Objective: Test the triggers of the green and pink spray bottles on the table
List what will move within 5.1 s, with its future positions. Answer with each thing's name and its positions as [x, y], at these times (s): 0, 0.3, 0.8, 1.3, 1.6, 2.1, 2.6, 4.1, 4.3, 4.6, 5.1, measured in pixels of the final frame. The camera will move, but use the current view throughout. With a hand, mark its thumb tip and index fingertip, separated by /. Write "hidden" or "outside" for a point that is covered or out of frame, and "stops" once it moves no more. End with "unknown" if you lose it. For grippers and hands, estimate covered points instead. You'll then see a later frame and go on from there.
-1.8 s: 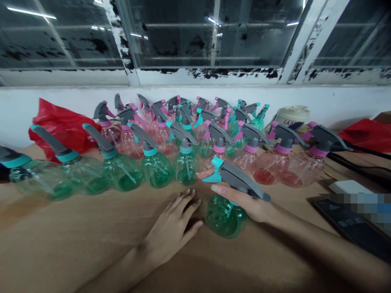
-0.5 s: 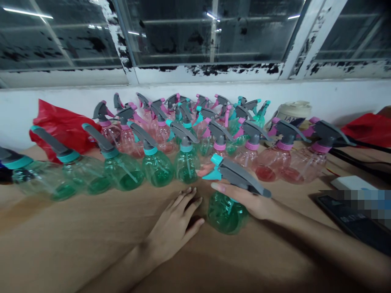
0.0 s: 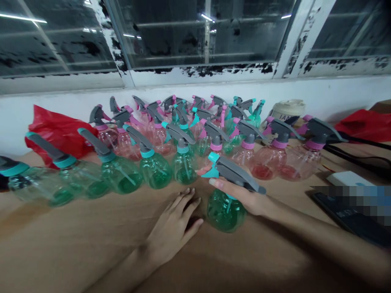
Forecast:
green spray bottle: [226, 199] [226, 199] [225, 200] [225, 200] [226, 202] [225, 207] [164, 244] hidden outside outside [5, 188]
green spray bottle: [34, 181] [34, 181] [34, 181] [34, 181] [34, 181] [34, 181] [34, 181] [17, 200] [31, 196] [23, 196] outside
left hand: [200, 220]/[201, 200] [200, 220]/[201, 200] [200, 220]/[200, 200] [195, 213]/[201, 200] [196, 215]/[201, 200] [207, 236]/[204, 198] [180, 274]/[164, 219] unknown
right hand: [211, 184]/[204, 177] [211, 182]/[203, 175] [209, 187]/[198, 166] [211, 184]/[204, 182] [211, 186]/[204, 177] [208, 188]/[204, 175] [129, 238]/[130, 214] outside/[2, 160] outside/[9, 164] outside outside

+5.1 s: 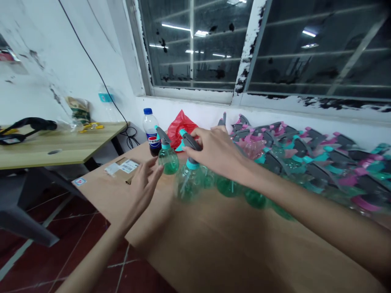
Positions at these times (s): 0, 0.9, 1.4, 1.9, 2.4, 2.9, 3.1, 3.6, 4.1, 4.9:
green spray bottle: [189, 175] [325, 261] [347, 261] [359, 261] [369, 266] [363, 263] [366, 263] stops
left hand: [160, 167]/[159, 160] outside/[317, 243] outside/[338, 240] [318, 290]/[303, 228] [319, 289]/[307, 226] [309, 278]/[299, 225] [307, 275]/[301, 227] [308, 273]/[309, 227] stops
right hand: [188, 146]/[190, 145] outside/[372, 227] [381, 249]/[361, 224] [370, 244]/[351, 226] [373, 245]/[351, 221] [367, 244]/[338, 211] [366, 244]/[335, 210] [369, 252]/[346, 223] [369, 239]/[346, 219] [367, 241]/[345, 217]

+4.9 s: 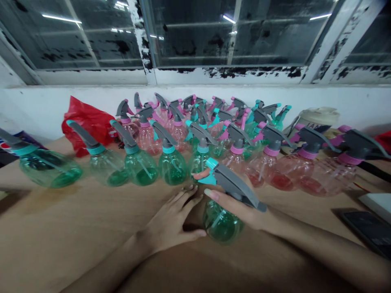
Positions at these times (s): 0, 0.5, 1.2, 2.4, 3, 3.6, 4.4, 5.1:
green spray bottle: [225, 211] [225, 212] [225, 211] [224, 211] [223, 211] [224, 210] [189, 229] [25, 281]
left hand: [204, 236]/[205, 192] [204, 236]/[203, 195] [202, 234]/[204, 195] [202, 233]/[203, 195] [202, 233]/[202, 197] [203, 233]/[203, 197] [198, 271]/[190, 206] [43, 290]/[55, 245]
right hand: [208, 196]/[197, 180] [209, 194]/[203, 183] [210, 196]/[200, 175] [209, 194]/[202, 184] [208, 195]/[209, 192] [209, 191]/[204, 185] [164, 217]/[159, 190] outside/[16, 229]

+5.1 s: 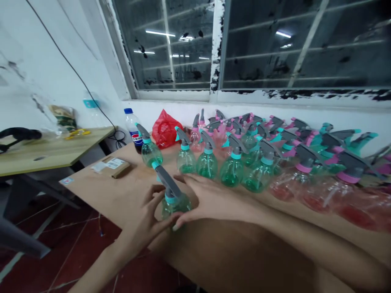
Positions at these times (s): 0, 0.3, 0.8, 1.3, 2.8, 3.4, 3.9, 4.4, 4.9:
green spray bottle: [175, 203] [155, 179] [160, 164] [165, 155] [174, 149] stops
green spray bottle: [186, 157] [186, 157] [186, 157] [186, 158] [266, 209] [297, 209] [298, 210] [298, 209] hidden
left hand: [179, 212]/[176, 193] [159, 183]/[153, 174] [163, 165]/[156, 162] [167, 157]/[164, 152] [285, 235]/[268, 197] [282, 215]/[281, 197] [276, 210]/[281, 204] [276, 209]/[281, 204] [273, 206]/[273, 199]
right hand: [175, 225]/[172, 176] [182, 161]/[186, 155] [177, 135]/[185, 129] [180, 137]/[185, 137] [282, 210]/[273, 171] [299, 189]/[285, 173] [300, 190]/[289, 179] [300, 190]/[286, 175] unknown

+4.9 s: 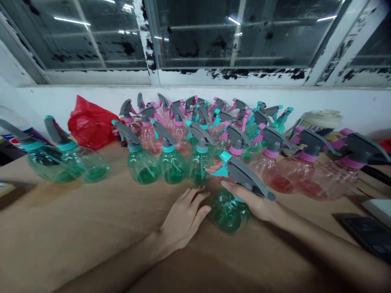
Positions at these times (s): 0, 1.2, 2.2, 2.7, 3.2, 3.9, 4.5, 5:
left hand: [209, 206]/[212, 195] [206, 212]/[211, 199] stops

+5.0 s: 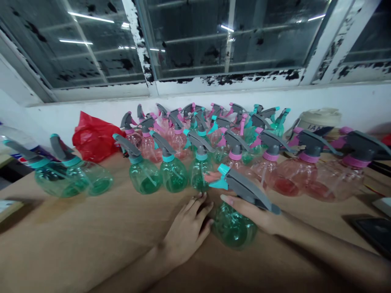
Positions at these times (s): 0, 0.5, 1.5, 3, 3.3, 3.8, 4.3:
green spray bottle: [235, 216] [234, 216] [235, 212] [236, 215] [235, 212] [202, 226] [102, 249]
left hand: [209, 221]/[214, 205] [210, 220]/[216, 206] [210, 220]/[216, 205] [211, 221]/[216, 205] [208, 221]/[213, 203] [213, 263]/[197, 200] [121, 264]/[109, 223]
right hand: [224, 199]/[209, 183] [222, 197]/[215, 191] [221, 195]/[212, 181] [226, 195]/[225, 197] [223, 197]/[215, 191] [182, 210]/[180, 190] [29, 264]/[61, 228]

